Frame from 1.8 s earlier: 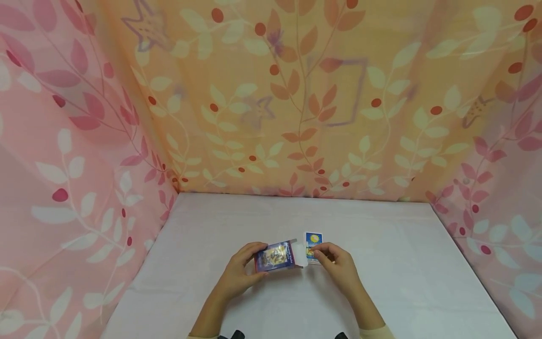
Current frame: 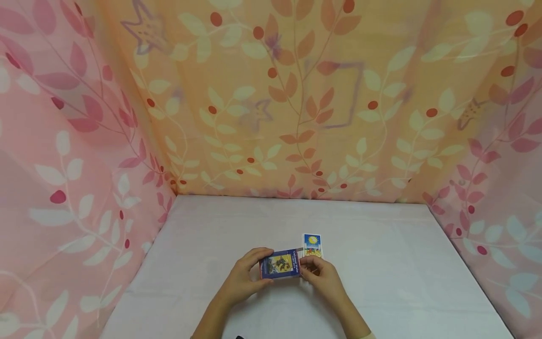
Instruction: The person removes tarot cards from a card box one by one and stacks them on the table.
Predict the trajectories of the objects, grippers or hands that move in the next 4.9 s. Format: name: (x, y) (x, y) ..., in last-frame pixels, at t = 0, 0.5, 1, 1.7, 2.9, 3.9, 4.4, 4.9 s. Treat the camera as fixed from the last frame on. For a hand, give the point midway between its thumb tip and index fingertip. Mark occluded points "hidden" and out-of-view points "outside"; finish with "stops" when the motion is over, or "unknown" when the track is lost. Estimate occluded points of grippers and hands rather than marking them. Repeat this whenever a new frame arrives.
purple tarot card box: (279, 265) (278, 263) (277, 262) (275, 260) (272, 258) stops
dark striped tarot card: hidden (299, 259) (300, 260) (302, 256) (306, 246) (319, 244) (316, 248) (313, 249)
right hand: (299, 269) (301, 266) (306, 262) (314, 257) (322, 237) (330, 228) (322, 232) (316, 232)

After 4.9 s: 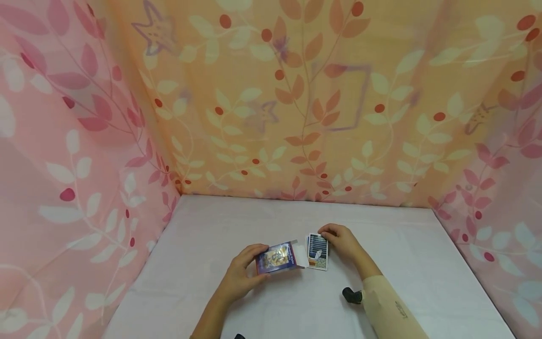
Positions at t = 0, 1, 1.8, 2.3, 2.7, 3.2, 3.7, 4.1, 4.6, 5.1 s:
purple tarot card box: (276, 258) (276, 258) (276, 258) (276, 258) (276, 259) (277, 259) (280, 262) (281, 265) stops
right hand: (320, 234) (317, 234) (317, 237) (318, 235) (322, 237) (319, 255) (315, 266) (308, 270) (304, 273) (304, 275)

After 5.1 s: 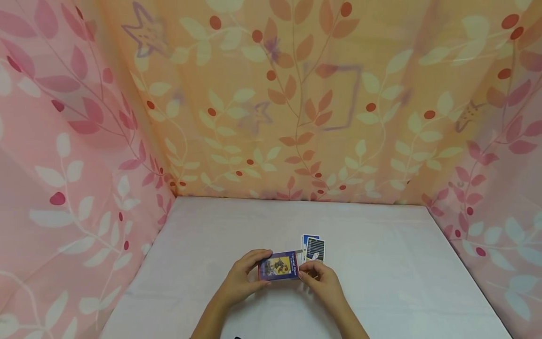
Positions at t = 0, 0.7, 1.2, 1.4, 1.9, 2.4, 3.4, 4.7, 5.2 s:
purple tarot card box: (278, 266) (278, 267) (278, 266) (277, 264) (275, 262) (274, 261) (273, 261) (272, 258) (271, 256)
light blue and green tarot card with red figure: hidden hidden (300, 261) (300, 262) (304, 260) (308, 258) (321, 254) (323, 245) (319, 247)
right hand: (299, 274) (299, 274) (301, 272) (305, 270) (315, 263) (324, 259) (341, 253) (338, 233) (328, 233)

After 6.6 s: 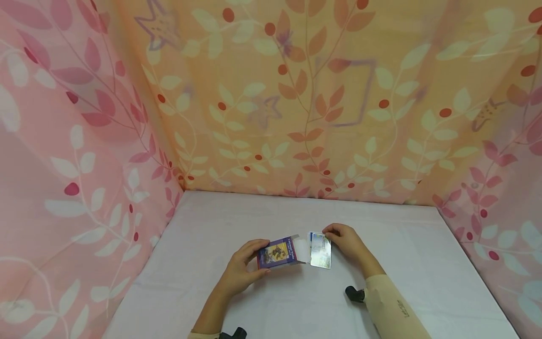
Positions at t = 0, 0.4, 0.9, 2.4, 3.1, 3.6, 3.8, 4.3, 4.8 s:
right hand: (324, 235) (324, 234) (323, 234) (326, 237) (327, 242) (329, 247) (331, 249) (336, 255) (342, 259)

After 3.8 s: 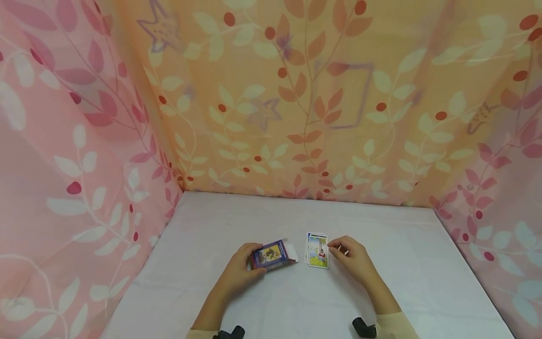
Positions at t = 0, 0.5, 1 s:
right hand: (329, 250) (334, 255) (341, 259)

